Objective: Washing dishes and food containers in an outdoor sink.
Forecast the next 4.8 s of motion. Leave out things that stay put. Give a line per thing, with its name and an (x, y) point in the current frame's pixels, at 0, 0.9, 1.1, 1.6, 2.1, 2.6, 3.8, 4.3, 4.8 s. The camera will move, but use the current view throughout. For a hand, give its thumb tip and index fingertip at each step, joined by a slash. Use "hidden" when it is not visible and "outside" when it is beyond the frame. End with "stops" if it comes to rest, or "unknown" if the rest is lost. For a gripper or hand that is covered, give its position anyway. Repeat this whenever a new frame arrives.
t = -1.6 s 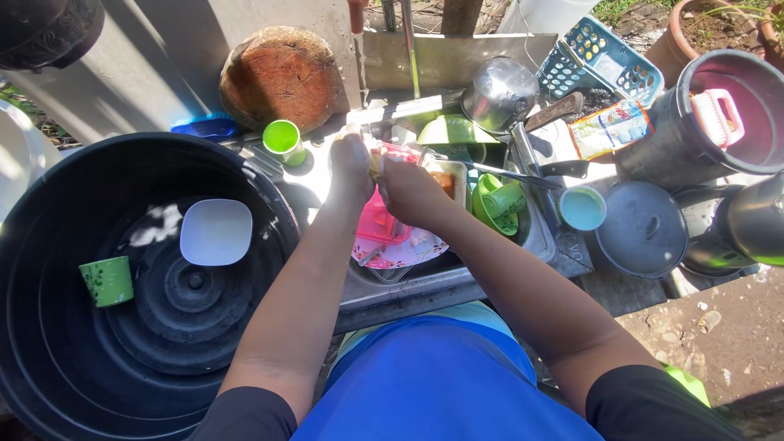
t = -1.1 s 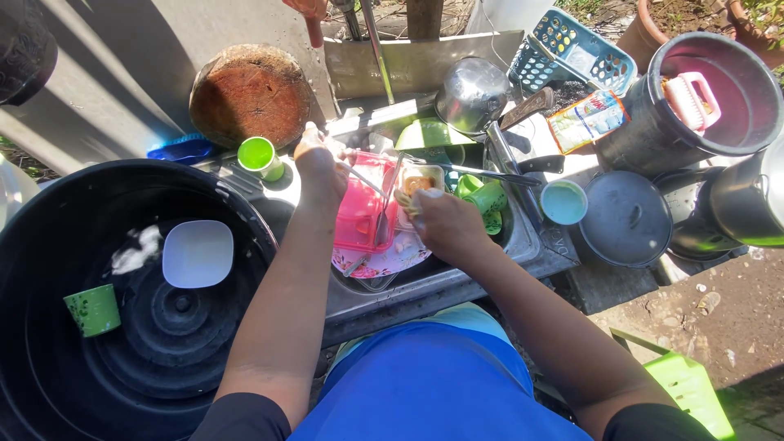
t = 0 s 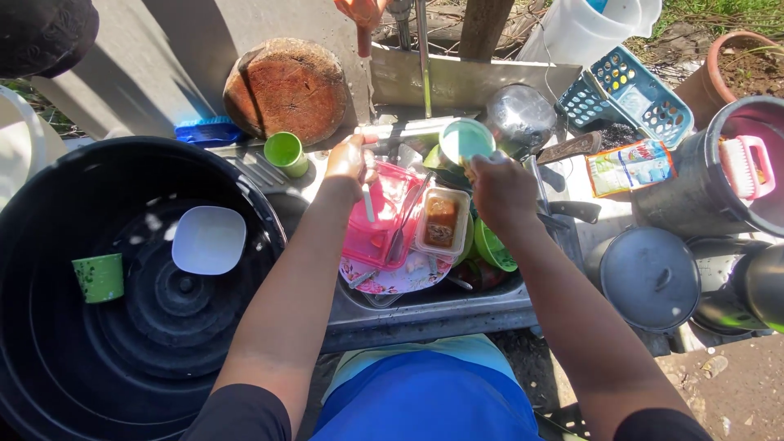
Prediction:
white plastic spoon: (368, 196) (358, 195) (368, 187) (365, 232) (348, 249) (336, 261) (200, 278) stops
yellow sponge: hidden hidden (389, 110) (392, 138) (395, 168) hidden (502, 208) (479, 234) (439, 207)
round teal dish soap tub: (467, 142) (378, 119) (379, 131) stops
small clear plastic container: (442, 220) (442, 220) (442, 220) (442, 220) (442, 220) (442, 220) (442, 220) (434, 218) (320, 158)
left hand: (360, 133)/(372, 139) (356, 170)/(361, 155) (364, 160)/(371, 144) (358, 162)/(382, 174) (377, 180)/(380, 212) (358, 173)/(371, 218) (410, 243)/(402, 233) (412, 226)/(407, 223) (331, 203)/(329, 199)
right hand: (479, 180)/(475, 172) (394, 121)/(393, 121) (388, 113)/(389, 106) (372, 198)/(371, 188) (394, 172)/(396, 168) (352, 184)/(357, 174) (477, 212)/(488, 208) (460, 225)/(465, 233) (362, 161)/(359, 159)

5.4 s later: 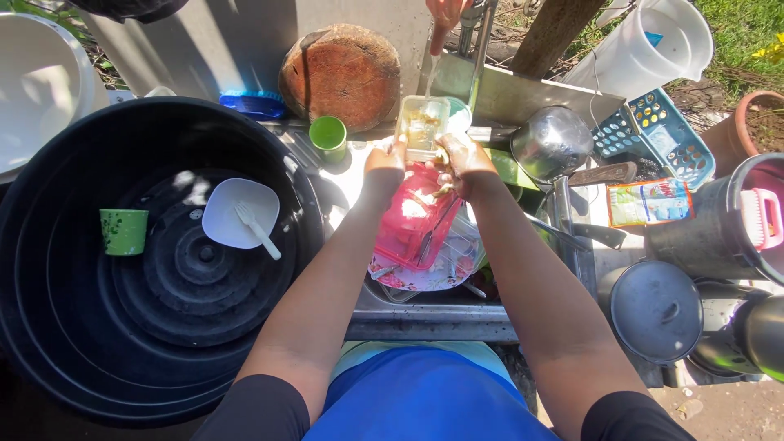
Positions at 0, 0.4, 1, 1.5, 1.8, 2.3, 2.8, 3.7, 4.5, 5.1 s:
yellow sponge: (446, 159) (447, 140) (459, 135) (476, 113) (437, 119) (463, 125) (507, 189) (586, 295) (597, 331) (622, 304)
round teal dish soap tub: (456, 115) (456, 115) (456, 115) (456, 115) (456, 115) (448, 107) (500, 151) (602, 270) (588, 289) (588, 289)
small clear plastic container: (423, 127) (442, 99) (459, 88) (433, 122) (405, 131) (405, 151) (451, 160) (557, 297) (729, 324) (651, 263)
left hand: (404, 141)/(409, 151) (413, 134)/(425, 127) (419, 118)/(410, 107) (414, 163)/(399, 139) (391, 157)/(370, 146) (391, 174)/(388, 170) (407, 182)/(407, 173) (463, 275)/(459, 260) (582, 270)/(572, 271) (518, 235)/(522, 234)
right hand: (440, 137)/(439, 138) (439, 136)/(448, 117) (449, 123)/(452, 121) (466, 124)/(479, 105) (450, 113)/(450, 108) (463, 115)/(473, 126) (513, 163)/(518, 170) (602, 282)/(605, 287) (609, 318)/(609, 322) (617, 285)/(623, 294)

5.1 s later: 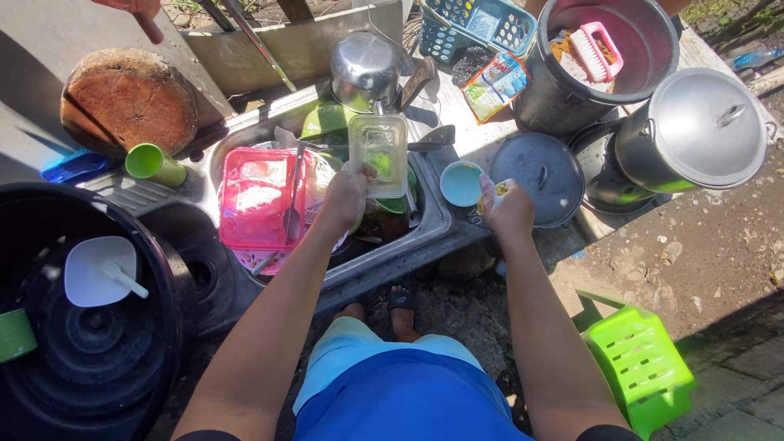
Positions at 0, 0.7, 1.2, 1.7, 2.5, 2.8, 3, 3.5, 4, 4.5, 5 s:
yellow sponge: (494, 196) (195, 183) (230, 152) (223, 150) (209, 166) (215, 165) (218, 164) (227, 161) (245, 165) (268, 174) (223, 137)
small clear plastic container: (377, 156) (186, 153) (233, 131) (239, 162) (228, 184) (221, 168) (207, 162) (216, 161) (241, 169) (226, 179) (236, 162)
left hand: (365, 178)/(374, 175) (175, 156)/(203, 149) (193, 110)/(237, 113) (208, 130)/(245, 138) (206, 140)/(218, 140) (205, 143)/(229, 149) (209, 146)/(226, 148) (249, 188)/(182, 138) (263, 197)/(210, 141) (242, 205)/(194, 140) (199, 145)/(235, 173)
right hand: (479, 181)/(494, 187) (205, 189)/(195, 180) (238, 147)/(235, 144) (220, 153)/(213, 140) (226, 224)/(229, 182) (201, 212)/(225, 207) (193, 147)/(202, 159) (216, 148)/(216, 160) (221, 146)/(218, 148) (239, 157)/(249, 166) (209, 148)/(211, 146)

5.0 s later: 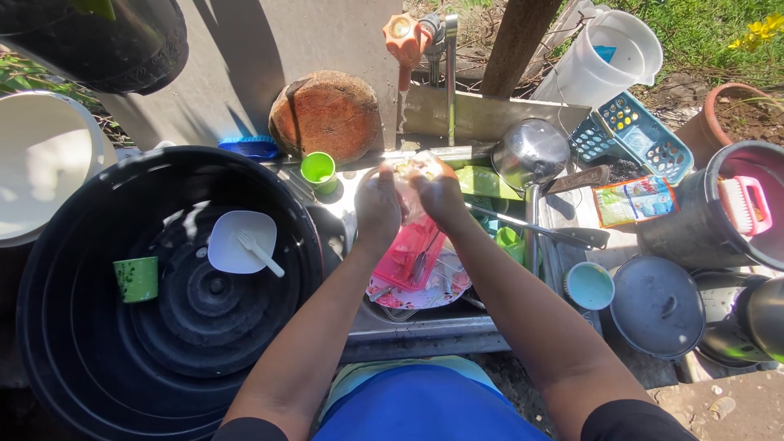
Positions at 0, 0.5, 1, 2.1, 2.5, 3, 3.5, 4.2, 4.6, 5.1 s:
yellow sponge: (419, 169) (431, 163) (442, 158) (437, 191) (408, 139) (423, 140) (400, 194) (391, 219) (376, 217) (466, 206)
small clear plastic container: (408, 190) (415, 187) (423, 183) (411, 184) (402, 180) (408, 185) (384, 200) (386, 194) (355, 200) (247, 240)
left hand: (386, 167)/(400, 198) (388, 166)/(399, 195) (394, 176)/(401, 202) (364, 165)/(382, 170) (374, 176)/(394, 169) (381, 169)/(408, 164) (376, 168)/(403, 170) (384, 175)/(397, 177) (356, 183)/(361, 174) (240, 222)/(223, 218)
right hand: (403, 174)/(403, 173) (400, 175)/(399, 172) (402, 178)/(403, 174) (441, 167)/(436, 177) (416, 146)/(410, 144) (427, 146)/(428, 129) (400, 169)/(397, 172) (392, 229)/(385, 222) (369, 232)/(361, 229) (471, 193)/(458, 193)

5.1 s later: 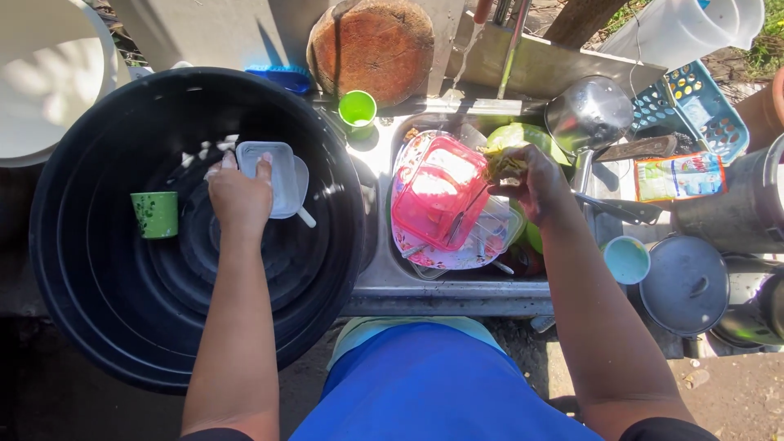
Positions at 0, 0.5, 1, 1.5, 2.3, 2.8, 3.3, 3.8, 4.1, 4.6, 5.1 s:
yellow sponge: (506, 165) (515, 175) (526, 179) (537, 182) (587, 193) (658, 248) (626, 247) (618, 221) (530, 130) (454, 56) (475, 79)
small clear plastic container: (268, 179) (288, 178) stops
pink plastic lunch box: (441, 190) (460, 192) (518, 169) (480, 145) (488, 77) (477, 74) (502, 102) (506, 105) (449, 130) (443, 159) (446, 151)
left hand: (264, 158)/(244, 152) (428, 189)/(420, 185) (474, 187)/(482, 167) (438, 141)/(429, 131) (455, 81)/(451, 66) (438, 81)/(430, 69) (450, 112)/(452, 84) (441, 128)/(449, 93) (409, 142)/(389, 119) (409, 167)/(399, 157) (414, 158)/(402, 145)
right hand: (514, 152)/(499, 151) (504, 198)/(499, 180) (500, 214)/(490, 192) (527, 188)/(532, 173) (582, 191)/(587, 174) (638, 248)/(669, 242) (621, 251)/(630, 242) (653, 220)/(636, 203) (550, 122)/(548, 109) (485, 34)/(469, 33) (498, 46)/(488, 51)

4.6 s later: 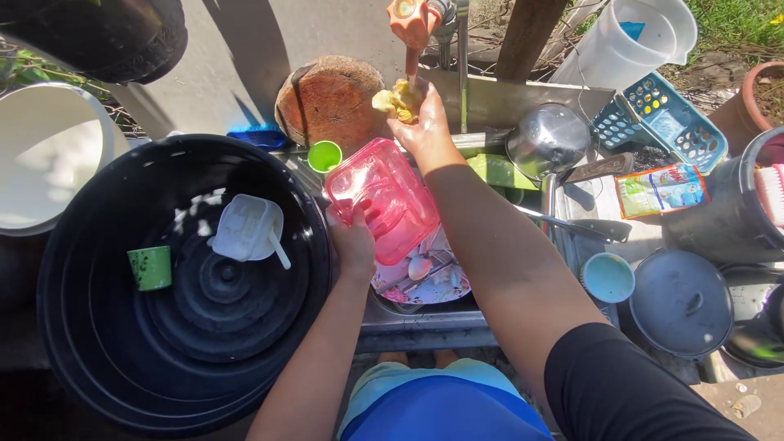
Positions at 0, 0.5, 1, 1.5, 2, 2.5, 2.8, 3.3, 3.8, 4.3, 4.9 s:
yellow sponge: (397, 102) (415, 121) (614, 250) (596, 238) (452, 203) (425, 210) (433, 222) (413, 192) (414, 182) (412, 197) (445, 199)
pink plastic lunch box: (382, 200) (385, 191) (464, 208) (486, 219) (460, 199) (432, 184) (439, 192) (456, 196) (453, 186) (448, 190) (418, 161)
left hand: (359, 208)/(350, 199) (365, 200)/(352, 188) (441, 209)/(434, 196) (466, 209)/(460, 198) (422, 191)/(406, 184) (406, 208)/(387, 190) (400, 200)/(393, 188) (388, 185)/(421, 187) (395, 187)/(408, 187) (392, 188)/(399, 183) (373, 172)/(373, 170)
right hand: (422, 79)/(407, 80) (431, 90)/(422, 96) (615, 224)/(611, 228) (612, 215)/(603, 214) (449, 212)/(449, 205) (421, 222)/(423, 215) (426, 224)/(427, 219) (418, 218)/(407, 199) (409, 207)/(406, 193) (417, 202)/(421, 190) (434, 220)/(442, 192)

